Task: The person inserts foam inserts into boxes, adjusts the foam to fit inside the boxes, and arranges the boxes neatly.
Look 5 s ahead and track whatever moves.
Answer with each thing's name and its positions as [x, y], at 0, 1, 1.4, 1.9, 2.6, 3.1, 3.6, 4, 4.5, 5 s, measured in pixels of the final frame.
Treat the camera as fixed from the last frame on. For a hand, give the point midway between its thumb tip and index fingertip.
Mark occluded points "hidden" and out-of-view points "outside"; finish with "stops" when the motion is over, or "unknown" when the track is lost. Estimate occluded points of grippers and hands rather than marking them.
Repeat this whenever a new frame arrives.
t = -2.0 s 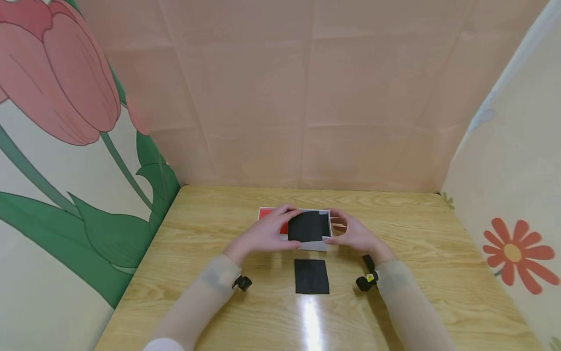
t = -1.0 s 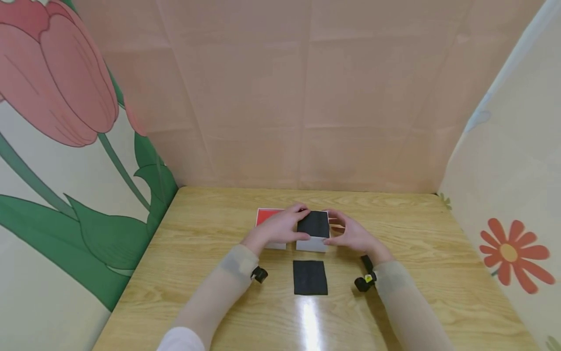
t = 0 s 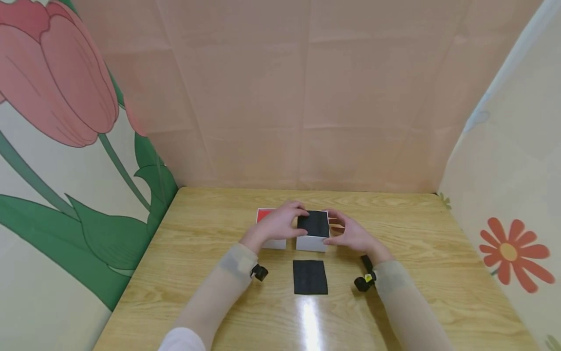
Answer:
left hand: [319, 225] [336, 230] [333, 236] [324, 228] [323, 230] [323, 232] [325, 233] [332, 234] stops

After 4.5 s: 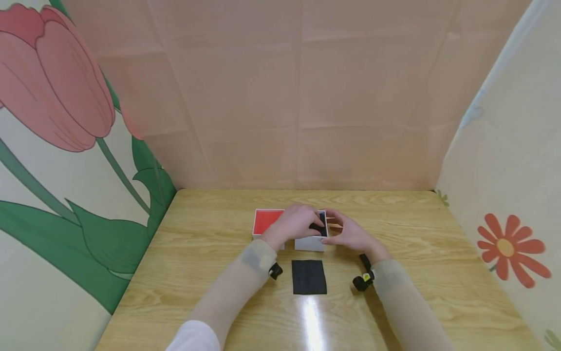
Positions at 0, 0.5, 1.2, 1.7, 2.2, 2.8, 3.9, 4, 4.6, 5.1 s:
left hand: [332, 232] [333, 232] [328, 229] [313, 236] [314, 266] [321, 282] [318, 284] [318, 284] [316, 281] [315, 272]

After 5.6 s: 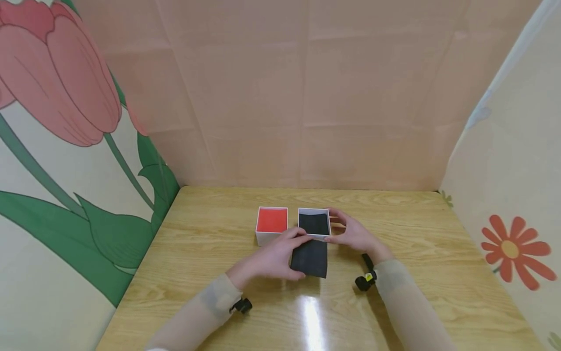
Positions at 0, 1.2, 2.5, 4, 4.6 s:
black foam square: [309, 258] [313, 220] stops
left hand: [320, 257] [322, 218] [321, 217] [316, 220] [317, 220]

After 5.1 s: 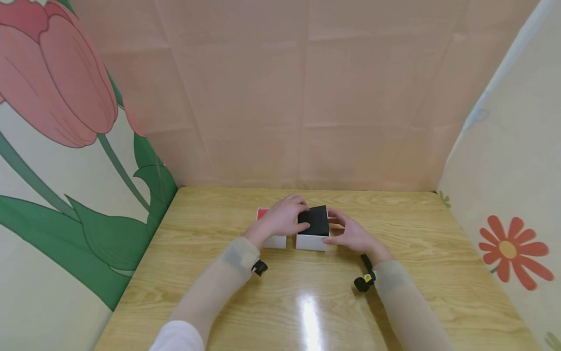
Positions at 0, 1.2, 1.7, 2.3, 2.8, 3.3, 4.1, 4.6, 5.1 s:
left hand: [320, 218] [332, 230] [326, 230] [322, 233] [321, 233] [318, 232] [333, 236] stops

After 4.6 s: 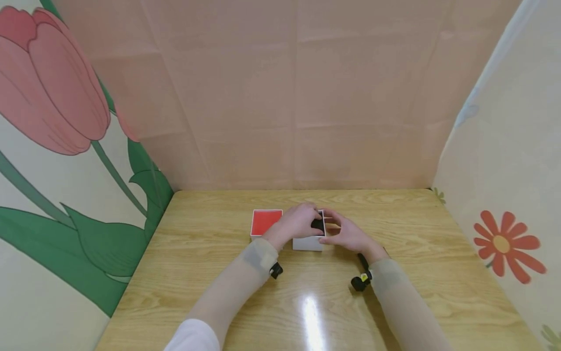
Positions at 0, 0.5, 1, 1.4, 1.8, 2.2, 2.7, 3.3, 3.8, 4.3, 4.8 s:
black foam square: [362, 259] [362, 259] [362, 259] [362, 259] [362, 259] [362, 259] [362, 259] [362, 259] [362, 259] [379, 263] [382, 263]
left hand: [332, 231] [332, 228] [315, 218] [309, 222] unknown

